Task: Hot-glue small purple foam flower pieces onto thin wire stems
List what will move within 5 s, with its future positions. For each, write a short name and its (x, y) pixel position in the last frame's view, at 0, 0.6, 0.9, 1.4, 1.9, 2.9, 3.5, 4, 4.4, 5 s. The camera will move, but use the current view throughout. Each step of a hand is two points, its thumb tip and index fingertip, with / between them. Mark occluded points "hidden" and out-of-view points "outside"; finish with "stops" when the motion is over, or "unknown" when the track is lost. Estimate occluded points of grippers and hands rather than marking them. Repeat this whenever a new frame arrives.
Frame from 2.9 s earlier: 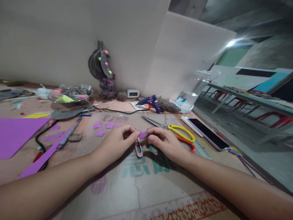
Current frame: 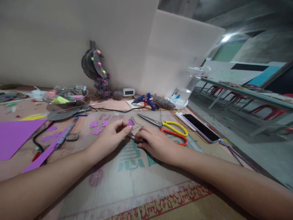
purple foam flower piece: (131, 123) (131, 123) (133, 125) (135, 129) (127, 118) (130, 121) (127, 119) (129, 120) (133, 124) (134, 127)
pink thread snips: (135, 138) (149, 129) (144, 127) (143, 130) (148, 127) (140, 142) (139, 143) (134, 146) (145, 133) (143, 129)
gray twine bundle: (163, 103) (163, 103) (163, 103) (163, 103) (163, 103) (169, 96) (156, 99) stops
left hand: (133, 126)/(130, 131) (133, 127)/(131, 132) (134, 129)/(132, 135) (136, 132)/(133, 137) (131, 123)/(128, 130) (132, 124)/(129, 130) (132, 123)/(129, 129) (132, 122)/(132, 130) (132, 125)/(133, 131) (134, 128)/(131, 136)
right hand: (138, 146)/(136, 141) (146, 133)/(144, 128) (144, 131)/(140, 125) (142, 133)/(139, 129) (145, 133)/(142, 124) (170, 89)/(168, 96) (142, 131)/(144, 131) (139, 148)/(136, 146) (145, 136)/(140, 132) (140, 133)/(141, 126)

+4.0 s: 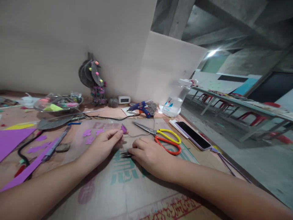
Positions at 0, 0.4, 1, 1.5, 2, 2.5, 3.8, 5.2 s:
purple foam flower piece: (124, 129) (127, 132) (128, 135) (129, 136) (128, 134) (129, 137) (129, 138) (132, 141)
pink thread snips: (128, 155) (139, 141) (137, 137) (137, 138) (139, 135) (138, 137) (137, 138) (132, 164)
left hand: (126, 131)/(126, 139) (126, 134)/(127, 139) (128, 137)/(125, 144) (128, 137)/(125, 145) (127, 135)/(126, 141) (128, 138)/(127, 144) (129, 139)/(126, 146) (130, 143)/(128, 149)
right hand: (132, 157)/(130, 155) (138, 145)/(134, 141) (134, 142)/(135, 134) (135, 142)/(135, 137) (138, 138)/(136, 133) (136, 142)/(133, 134) (136, 143)/(134, 137) (133, 140)/(133, 143)

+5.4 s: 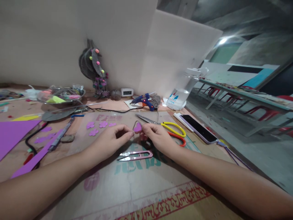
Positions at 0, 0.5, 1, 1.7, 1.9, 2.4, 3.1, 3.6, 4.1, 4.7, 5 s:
purple foam flower piece: (138, 128) (134, 133) (132, 141) (135, 130) (134, 129) (132, 127) (131, 128) (132, 129) (132, 127) (131, 129) (131, 130)
pink thread snips: (136, 156) (136, 156) (136, 156) (136, 156) (136, 156) (129, 156) (142, 131) (140, 131) (142, 129) (140, 131) (140, 130)
left hand: (133, 132)/(131, 139) (136, 137)/(135, 139) (134, 134)/(131, 143) (135, 132)/(134, 135) (133, 131)/(131, 136) (131, 128)/(129, 135) (132, 126)/(129, 135) (132, 128)/(129, 137) (130, 127)/(127, 136) stops
right hand: (140, 126)/(140, 136) (136, 131)/(139, 137) (134, 138)/(137, 141) (136, 132)/(136, 136) (139, 128)/(136, 133) (133, 161)/(131, 155) (141, 135)/(138, 128) (139, 135)/(138, 130) (142, 134)/(139, 128) (139, 135)/(139, 128) (139, 134)/(139, 128)

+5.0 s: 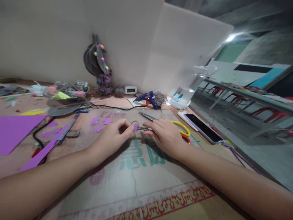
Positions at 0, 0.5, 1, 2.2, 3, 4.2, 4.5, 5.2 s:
purple foam flower piece: (136, 127) (136, 128) (135, 126) (140, 128) (139, 128) (137, 126) (136, 126) (131, 120)
pink thread snips: (145, 128) (144, 128) (145, 128) (148, 145) stops
blue hot glue gun: (146, 97) (146, 97) (146, 97) (146, 97) (146, 97) (146, 97) (151, 88) (172, 114)
left hand: (134, 126)/(131, 134) (134, 126)/(132, 134) (134, 125)/(131, 133) (138, 126)/(136, 134) (140, 130)/(138, 136) (137, 127)/(133, 136) (137, 126)/(134, 135) (132, 122)/(128, 130)
right hand: (144, 132)/(144, 125) (144, 133)/(144, 127) (144, 134)/(143, 127) (147, 128)/(139, 123) (147, 125)/(143, 131) (148, 103)/(150, 101) (151, 97)/(151, 98) (162, 119)/(161, 124)

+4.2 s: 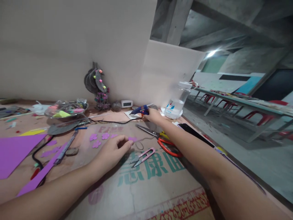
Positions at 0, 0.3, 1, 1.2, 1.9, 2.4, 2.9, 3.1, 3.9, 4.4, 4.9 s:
purple foam flower piece: (133, 139) (132, 139) (127, 135) stops
blue hot glue gun: (141, 111) (144, 104) (163, 127) (160, 135) (156, 140) (156, 140) (156, 139) (156, 139) (156, 138) (156, 138) (152, 118)
left hand: (133, 140)/(130, 149) (133, 140)/(130, 149) (128, 136)/(125, 144) stops
right hand: (143, 116)/(145, 114) (145, 111)/(145, 112) (156, 131)/(156, 136) (154, 139)/(156, 143) (150, 145)/(155, 145) (150, 145)/(154, 145) (151, 144)/(154, 145) (150, 144)/(155, 145) (150, 144)/(155, 145) (150, 142)/(154, 143) (149, 121)/(148, 124)

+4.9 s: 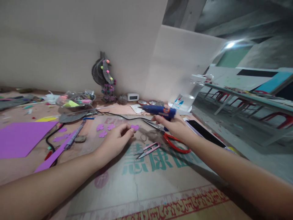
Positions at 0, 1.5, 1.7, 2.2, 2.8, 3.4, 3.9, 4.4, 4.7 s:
purple foam flower piece: (135, 128) (136, 129) (136, 129) (138, 133) (140, 137) (137, 130) (138, 132) stops
blue hot glue gun: (159, 111) (146, 105) stops
left hand: (135, 129)/(132, 136) (136, 130)/(133, 137) (136, 131)/(133, 138) (137, 133)/(134, 141) (140, 138)/(136, 145) (137, 132)/(135, 139) (138, 136)/(136, 143) (140, 136)/(139, 137) (138, 134)/(138, 136)
right hand: (156, 115)/(155, 118) (141, 137)/(142, 125) (143, 134)/(142, 129) (145, 129)/(147, 130) (143, 132)/(145, 132) (141, 135)/(140, 136) (141, 132)/(140, 136) (141, 134)/(142, 136) (146, 128)/(146, 131)

